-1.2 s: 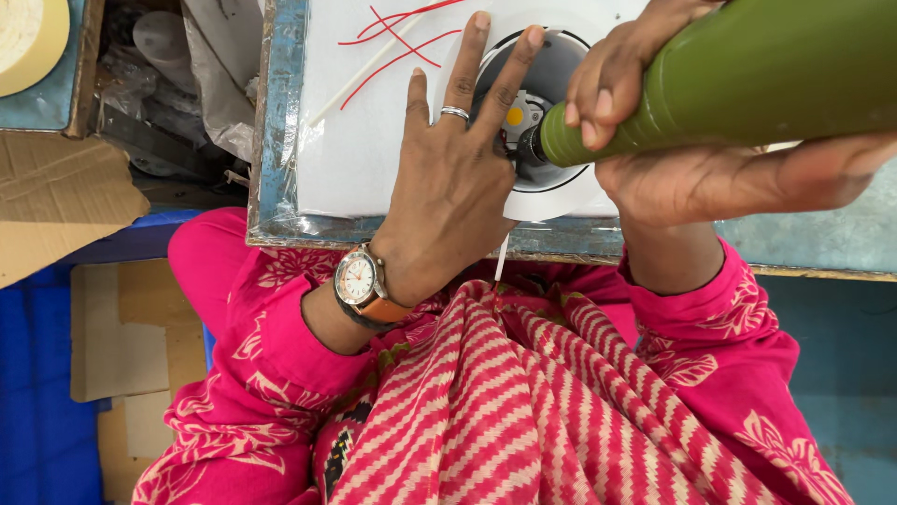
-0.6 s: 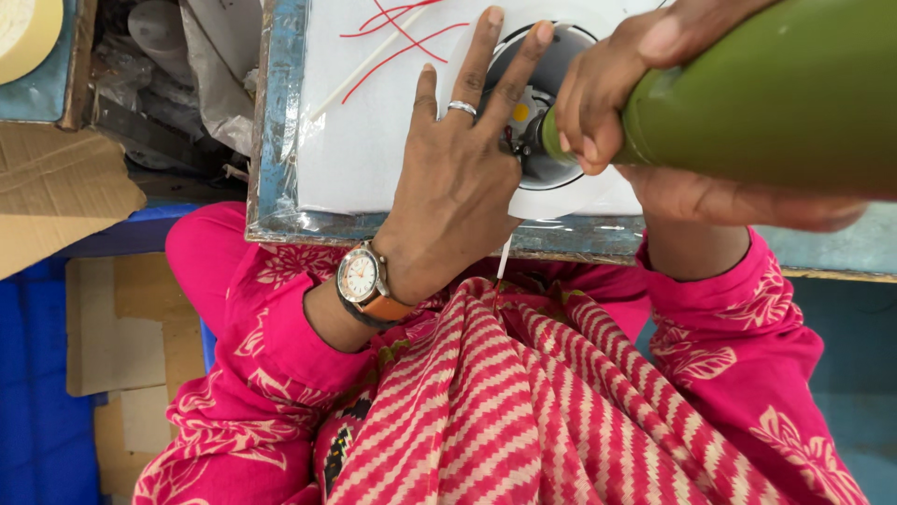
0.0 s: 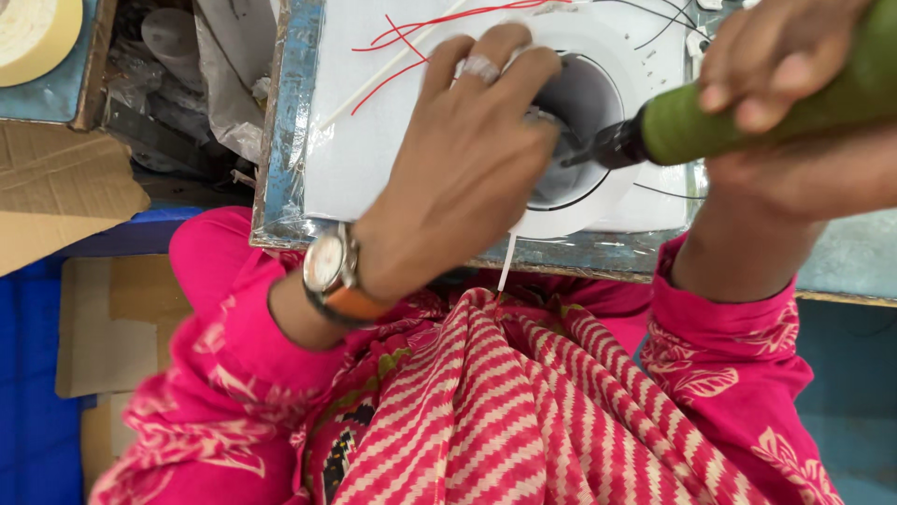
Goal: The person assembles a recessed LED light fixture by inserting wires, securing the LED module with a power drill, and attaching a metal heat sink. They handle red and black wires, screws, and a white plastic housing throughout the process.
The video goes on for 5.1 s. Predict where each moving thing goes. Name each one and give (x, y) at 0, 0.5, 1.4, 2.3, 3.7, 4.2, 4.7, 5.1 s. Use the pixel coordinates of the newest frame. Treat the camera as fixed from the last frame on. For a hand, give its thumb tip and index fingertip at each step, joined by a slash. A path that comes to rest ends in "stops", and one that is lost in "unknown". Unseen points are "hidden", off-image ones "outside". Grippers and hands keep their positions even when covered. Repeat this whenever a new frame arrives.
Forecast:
green electric screwdriver: (750, 109) (774, 72) (761, 62) (789, 42) (797, 32) (783, 67) (787, 84) (777, 72)
left hand: (517, 158)/(521, 160) (555, 144)/(557, 145) (540, 131)/(549, 120) (544, 120)/(552, 109) (556, 107)/(576, 117) (544, 104)/(561, 100) (542, 106)/(558, 98) (536, 92)/(548, 87)
right hand: outside/(807, 50) outside/(842, 35) outside/(812, 31) outside/(824, 27) outside/(805, 6) outside outside/(781, 18) outside

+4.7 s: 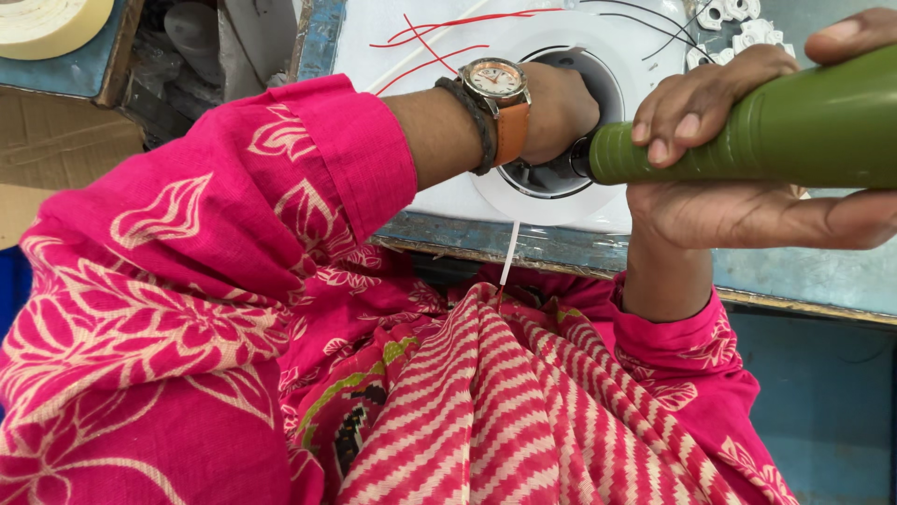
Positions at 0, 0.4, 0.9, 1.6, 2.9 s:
green electric screwdriver: (743, 136) (736, 126) (715, 113) (691, 113) (691, 116)
left hand: (532, 139)/(546, 134) (529, 125)/(540, 122) (545, 96)/(572, 30) (502, 105)/(539, 22) (501, 106)/(538, 24)
right hand: outside/(740, 84) (895, 221)/(773, 42) (872, 197)/(754, 17) (850, 190)/(722, 16) (835, 203)/(716, 28)

